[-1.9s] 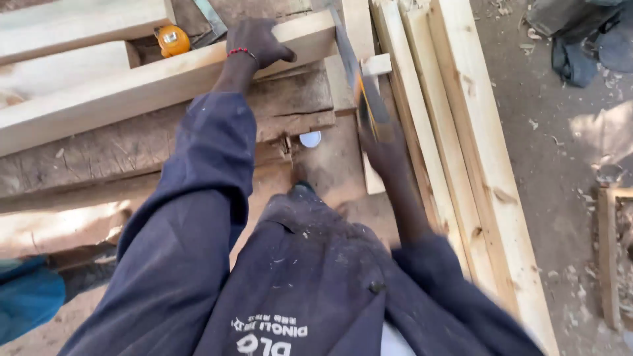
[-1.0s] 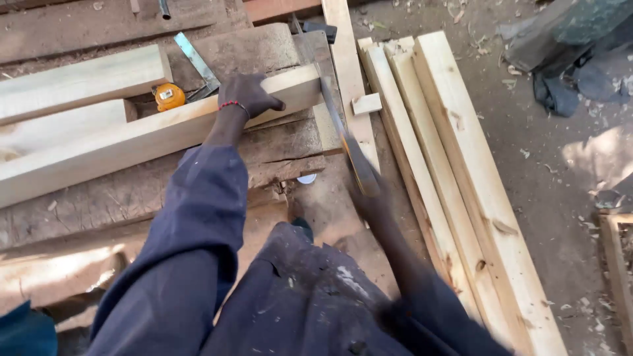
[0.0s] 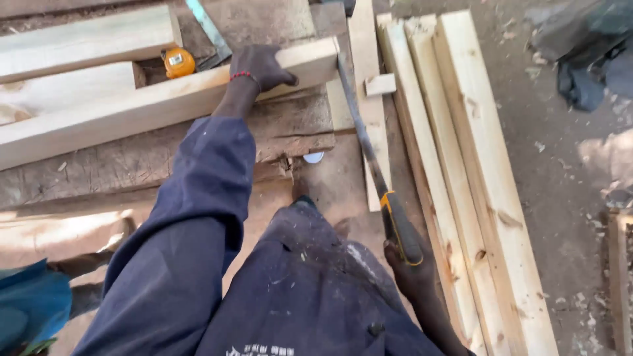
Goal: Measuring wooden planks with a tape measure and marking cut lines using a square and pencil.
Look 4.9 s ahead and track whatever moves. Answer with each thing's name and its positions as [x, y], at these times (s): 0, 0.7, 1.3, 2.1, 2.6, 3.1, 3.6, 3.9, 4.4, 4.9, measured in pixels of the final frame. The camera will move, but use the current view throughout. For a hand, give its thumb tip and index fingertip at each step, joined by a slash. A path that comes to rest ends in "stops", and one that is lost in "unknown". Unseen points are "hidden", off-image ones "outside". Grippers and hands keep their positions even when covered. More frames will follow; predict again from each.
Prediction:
hand saw with orange and black handle: [378, 178] [354, 113] [358, 132] [337, 72] [330, 77] [346, 73] [358, 150] [350, 107] [332, 74] [341, 69]
long pale wooden plank: [166, 104] [166, 123] [164, 122] [154, 131] [170, 136] [175, 117] [171, 133] [172, 121] [158, 135] [169, 114]
left hand: [298, 85]/[280, 67] [296, 87]/[285, 64] [297, 83]/[280, 68] [276, 133]/[267, 81] [281, 130]/[258, 82] [281, 123]/[258, 79] [278, 122]/[255, 78] [278, 125]/[257, 83] [279, 123]/[257, 79] [278, 120]/[255, 69]
right hand: [382, 237]/[393, 233] [361, 153]/[369, 136] [369, 175]/[370, 173] [347, 117]/[349, 129] [341, 110]/[348, 120] [352, 115]/[355, 119] [373, 207]/[380, 216] [356, 165]/[365, 171] [343, 104]/[348, 115] [345, 113]/[349, 105]

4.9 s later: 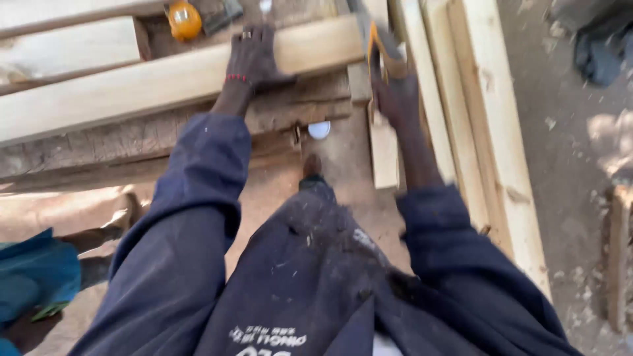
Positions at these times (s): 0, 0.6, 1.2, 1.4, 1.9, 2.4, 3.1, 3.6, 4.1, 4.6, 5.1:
hand saw with orange and black handle: [370, 28] [364, 16] [359, 31] [379, 126] [367, 54] [358, 44] [367, 54] [353, 34] [362, 54] [370, 100] [387, 163]
long pale wooden plank: [180, 79] [178, 87] [175, 93] [181, 97] [172, 86] [170, 101] [167, 84] [162, 108] [165, 90] [163, 96] [170, 84]
left hand: [294, 89]/[271, 33] [295, 95]/[272, 48] [294, 95]/[272, 45] [291, 91]/[270, 42] [294, 95]/[274, 47] [293, 95]/[272, 46] [290, 91]/[270, 46] [291, 95]/[270, 50] [289, 97]/[267, 53] [290, 96]/[268, 48] [291, 93]/[269, 45]
right hand: [371, 78]/[377, 68] [364, 55]/[367, 64] [359, 70]/[367, 90] [387, 164]/[391, 177] [373, 119]/[379, 127] [364, 90]/[367, 97] [372, 118]/[378, 127] [357, 67]/[364, 82] [376, 115]/[368, 104] [377, 147]/[385, 158] [392, 215]/[395, 223]

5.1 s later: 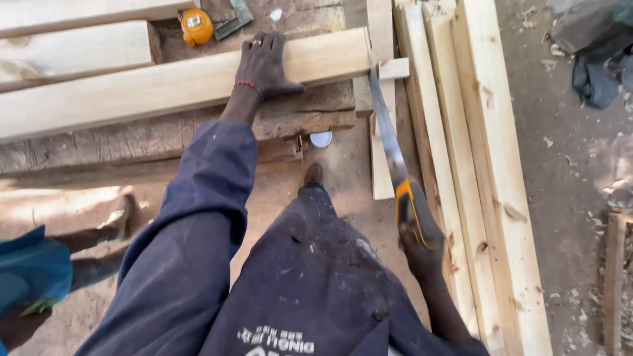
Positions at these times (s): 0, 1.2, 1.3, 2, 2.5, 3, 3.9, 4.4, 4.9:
hand saw with orange and black handle: [397, 168] [386, 158] [372, 102] outside outside stops
long pale wooden plank: [184, 84] [174, 81] [168, 88] [129, 95] [100, 99] [135, 129] [183, 209] [145, 178] [384, 155]
left hand: [303, 96]/[283, 49] [298, 93]/[278, 44] [297, 88]/[277, 39] [308, 97]/[283, 43] [304, 93]/[281, 41] [81, 138]/[89, 164] [190, 254]/[190, 208] [181, 231]/[195, 203] [367, 178]/[328, 163]
right hand: [401, 220]/[403, 228] [394, 214]/[396, 215] [380, 154]/[384, 155] outside [355, 26]/[366, 51] [424, 68]/[426, 98] [514, 209]/[505, 206] [630, 49]/[586, 43] outside

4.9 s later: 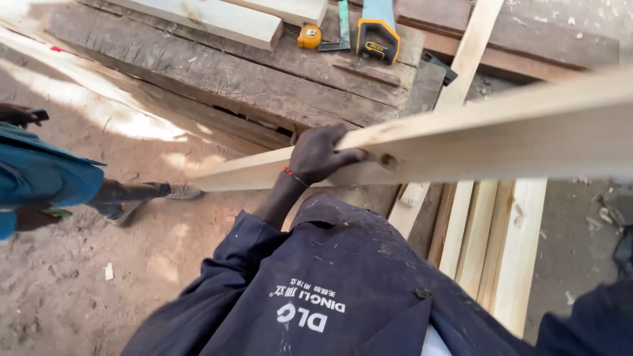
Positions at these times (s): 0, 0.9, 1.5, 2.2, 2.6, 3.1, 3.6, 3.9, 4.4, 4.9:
long pale wooden plank: [386, 153] [273, 79] [273, 60] stops
orange tape measure: [310, 37] [310, 37] [314, 34] [365, 91] [385, 112] [371, 132] [363, 121] [417, 136] [416, 127] [419, 135]
silver pencil: hidden hidden hidden hidden [407, 106] [386, 122] [373, 110] [426, 134] [422, 124] [429, 128]
left hand: [364, 156]/[344, 141] [299, 60]/[295, 65] [323, 27]/[309, 23] [361, 75]/[364, 82] [383, 92]/[384, 98] [348, 118]/[353, 107] [362, 123]/[359, 113] [270, 63]/[271, 54] [244, 64]/[258, 66] [321, 86]/[329, 93]
right hand: outside [500, 146]/[486, 149] [459, 72]/[454, 79] unknown

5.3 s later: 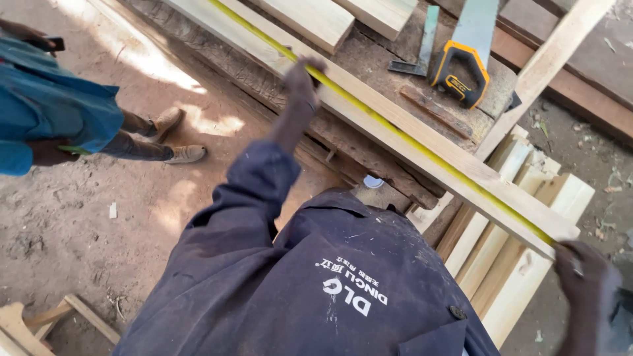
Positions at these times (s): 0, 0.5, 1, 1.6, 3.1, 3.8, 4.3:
orange tape measure: [566, 252] [462, 176] [378, 122] [556, 241] [530, 235] [517, 235] [521, 231]
silver pencil: [577, 269] [465, 179] [373, 116] [547, 244] [530, 215] [536, 205] [555, 218]
left hand: [315, 66]/[315, 63] [262, 35]/[272, 36] [256, 36]/[270, 36] unknown
right hand: [555, 247]/[554, 241] [457, 167]/[452, 168] [373, 112]/[369, 116] [540, 229]/[535, 225] [511, 212]/[521, 220] [526, 200]/[523, 216] [540, 207]/[529, 202]

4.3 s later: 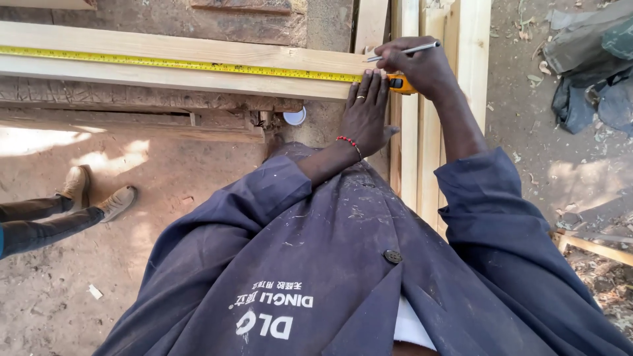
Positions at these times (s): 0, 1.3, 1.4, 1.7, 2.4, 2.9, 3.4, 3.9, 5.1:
long pale wooden plank: [188, 64] [188, 64] [188, 64] [188, 64] [188, 64] [188, 64] [188, 64] [139, 69] [177, 64]
orange tape measure: [401, 84] hidden hidden hidden [398, 80] [329, 90] [191, 63] outside outside
metal try square: outside outside outside outside outside outside outside outside [349, 71]
silver pencil: [405, 51] [393, 64] [392, 62] [392, 63] [411, 79] [350, 78] [222, 55] [325, 79] [354, 126]
left hand: [400, 128]/[385, 75] [397, 125]/[384, 77] [397, 125]/[385, 77] [397, 125]/[385, 78] [391, 120]/[384, 82] [122, 45]/[123, 36] [158, 36]/[183, 30] outside [323, 118]/[349, 80]
right hand: [386, 51]/[377, 51] [372, 71]/[368, 68] [373, 69]/[367, 67] [373, 70]/[368, 67] [384, 84]/[394, 71] [320, 86]/[325, 75] [183, 42]/[195, 41] [318, 51]/[302, 65] [348, 103]/[343, 111]

